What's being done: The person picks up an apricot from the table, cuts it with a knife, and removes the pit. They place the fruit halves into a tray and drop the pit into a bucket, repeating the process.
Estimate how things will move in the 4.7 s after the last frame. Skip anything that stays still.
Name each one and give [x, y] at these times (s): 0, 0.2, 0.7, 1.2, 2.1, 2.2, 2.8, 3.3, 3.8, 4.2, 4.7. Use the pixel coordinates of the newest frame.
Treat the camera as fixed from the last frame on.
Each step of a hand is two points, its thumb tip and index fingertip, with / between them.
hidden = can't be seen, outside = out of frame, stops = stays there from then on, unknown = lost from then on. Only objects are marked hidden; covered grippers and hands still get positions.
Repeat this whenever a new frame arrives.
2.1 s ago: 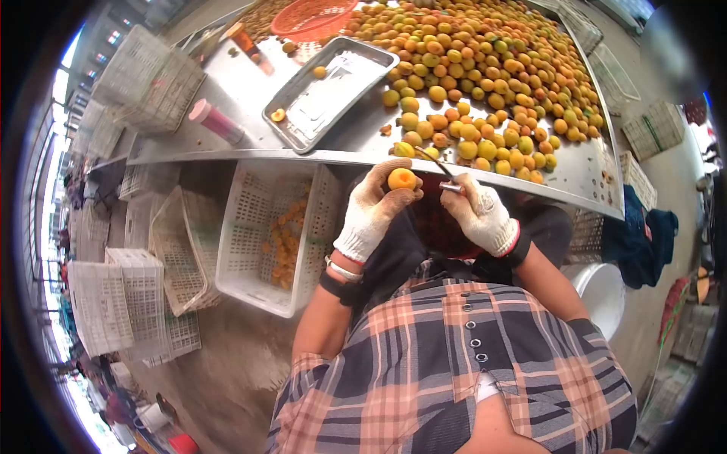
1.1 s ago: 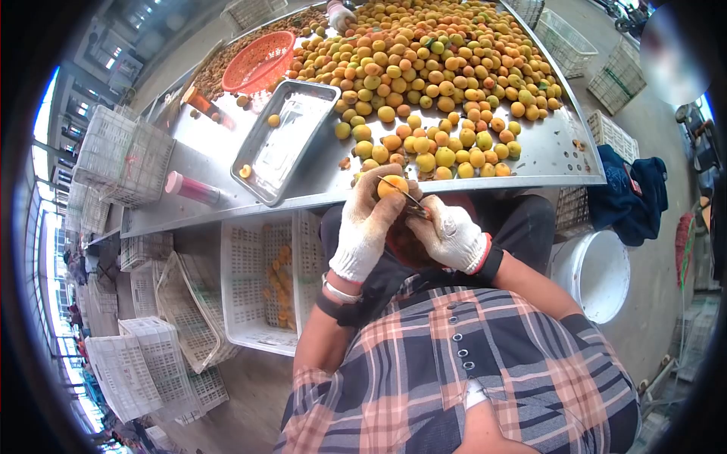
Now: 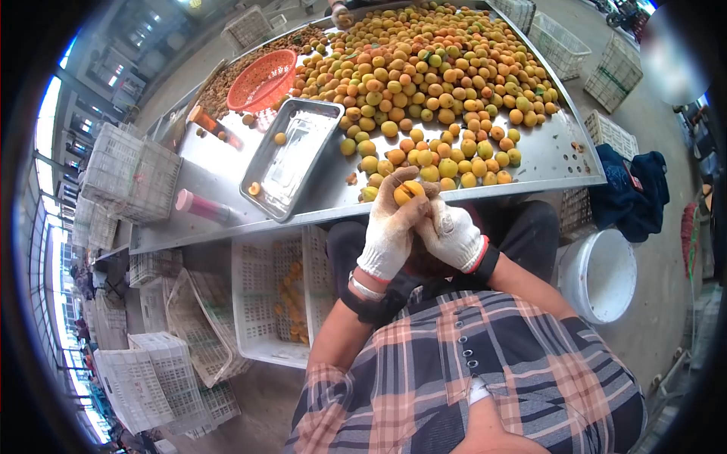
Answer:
curved knife with red handle: [421, 200] [422, 211] hidden hidden [447, 181] [451, 180] [433, 192] [471, 151] [491, 166] [508, 178] [543, 208]
yellow-orange apricot: [409, 193] [410, 205] [395, 201] [399, 195] [422, 197] [424, 198] [415, 205] [431, 222] [443, 231] [364, 200] [288, 172]
left hand: [423, 201]/[416, 172] [422, 216]/[416, 188] [419, 204]/[414, 177] [421, 198]/[421, 177] [413, 208]/[416, 188] [411, 207]/[416, 188] [389, 194]/[406, 183] [438, 223]/[435, 206] [453, 234]/[450, 215] [464, 246]/[466, 242] [300, 157]/[294, 149]
right hand: [417, 219]/[423, 206] [419, 228]/[424, 213] [427, 214]/[430, 201] [426, 212]/[430, 199] [441, 194]/[438, 181] [434, 199]/[434, 184] [417, 210]/[420, 196] [440, 148]/[440, 138] [465, 161]/[461, 157] [508, 154]/[502, 160] [541, 193]/[536, 195]

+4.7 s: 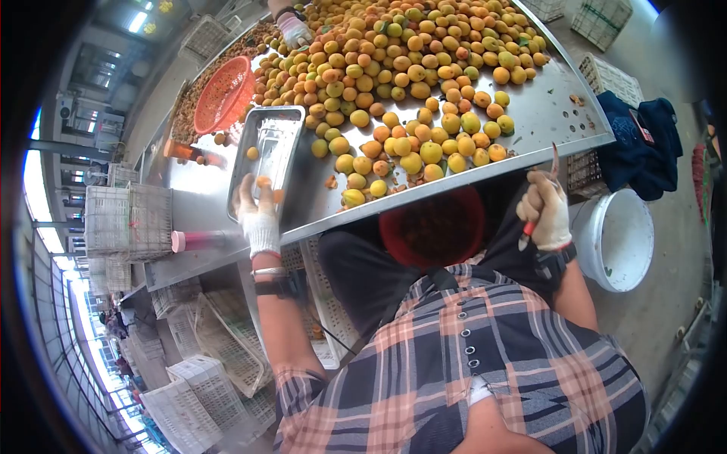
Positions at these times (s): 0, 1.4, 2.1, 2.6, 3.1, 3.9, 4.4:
curved knife with red handle: [544, 193] [550, 194] [461, 207] [413, 222] [424, 225] [429, 211] [434, 206]
yellow-orange apricot: [267, 187] [243, 197] stops
orange apricot: [382, 168] [412, 161] [405, 213] [404, 217] [400, 218] [406, 208] [387, 212]
left hand: [265, 184]/[257, 176] [418, 167]/[417, 151] [380, 233]/[401, 197] [398, 237]/[394, 203] [407, 231]/[400, 207] [412, 222]/[415, 199] [382, 230]/[382, 201]
right hand: [540, 175]/[534, 178] [539, 190]/[536, 193] [466, 229]/[460, 231] [420, 249]/[421, 234] [418, 241]/[418, 227] [430, 205]/[432, 231] [436, 226]/[437, 240]

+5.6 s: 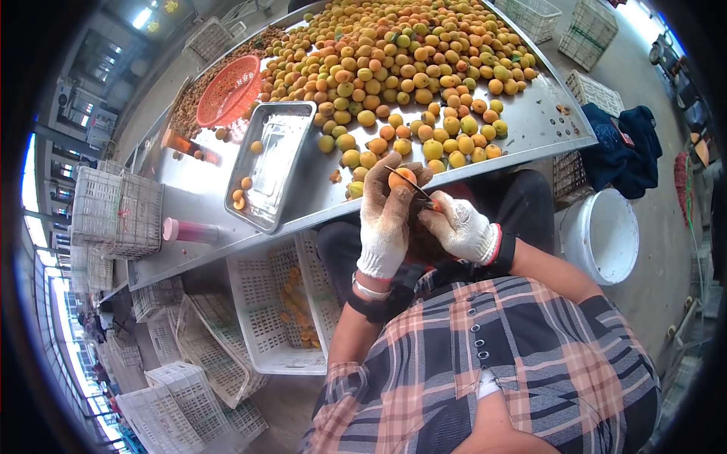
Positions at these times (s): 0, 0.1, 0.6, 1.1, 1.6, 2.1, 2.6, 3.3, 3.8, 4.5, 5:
curved knife with red handle: [425, 195] [425, 197] [414, 196] [418, 195] [415, 192] [415, 194] [419, 188] [416, 195] [421, 192] [419, 164] [425, 174]
orange apricot: [402, 180] [404, 181] [398, 182] [395, 180] [392, 176] [390, 173] [400, 175] [406, 186] [412, 184] [411, 175] [410, 168]
left hand: [405, 189]/[398, 160] [402, 187]/[402, 161] [380, 183]/[397, 162] [370, 178]/[401, 164] [367, 175]/[396, 159] [362, 167]/[402, 159] [389, 170]/[407, 157] [409, 187]/[412, 167] [417, 193]/[412, 167] [409, 195]/[406, 172] [414, 192]/[414, 173]
right hand: [421, 219]/[426, 213] [421, 218]/[426, 211] [410, 218]/[415, 208] [413, 217]/[418, 202] [411, 210]/[419, 206] [412, 214]/[412, 205] [419, 205]/[426, 201] [415, 212]/[419, 220] [418, 214]/[413, 207] [412, 173]/[421, 165] [409, 177]/[426, 176]

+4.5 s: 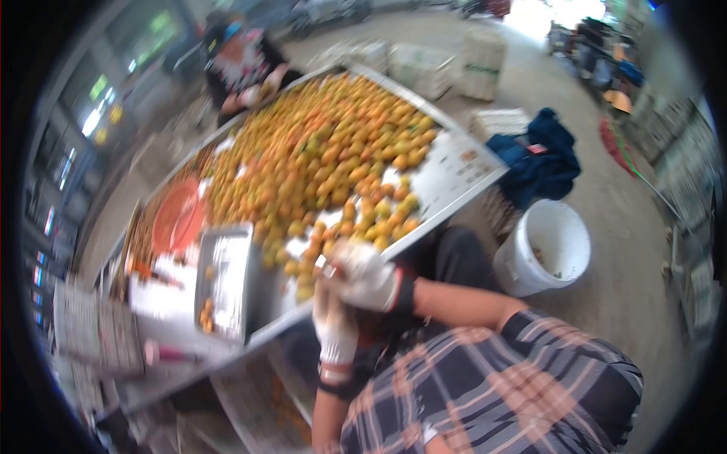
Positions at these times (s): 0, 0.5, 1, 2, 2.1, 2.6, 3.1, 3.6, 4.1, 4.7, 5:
curved knife with red handle: [329, 268] [338, 273] [364, 228] [351, 228] [349, 224] [356, 243] [357, 238] [382, 223] [443, 227] [454, 227] [456, 224]
orange apricot: [331, 275] [321, 273] [353, 278] [355, 293] [357, 294] [358, 291] [363, 292] [379, 297] [291, 302] [213, 300] [213, 300]
left hand: [336, 292]/[329, 273] [338, 288]/[336, 272] [328, 280]/[346, 269] [324, 291]/[337, 280] [336, 295]/[337, 278] [356, 297]/[345, 281] [362, 295]/[350, 280] [374, 296]/[374, 289] [357, 295]/[360, 290] [299, 264]/[295, 252] [341, 273]/[345, 253]
right hand: [326, 277]/[332, 268] [325, 280]/[340, 274] [343, 242]/[340, 246] [334, 231]/[335, 247] [330, 230]/[329, 242] [326, 265]/[325, 256] [331, 257]/[332, 257] [367, 211]/[370, 231] [433, 215]/[434, 228] [450, 220]/[447, 232] [450, 221]/[446, 233]

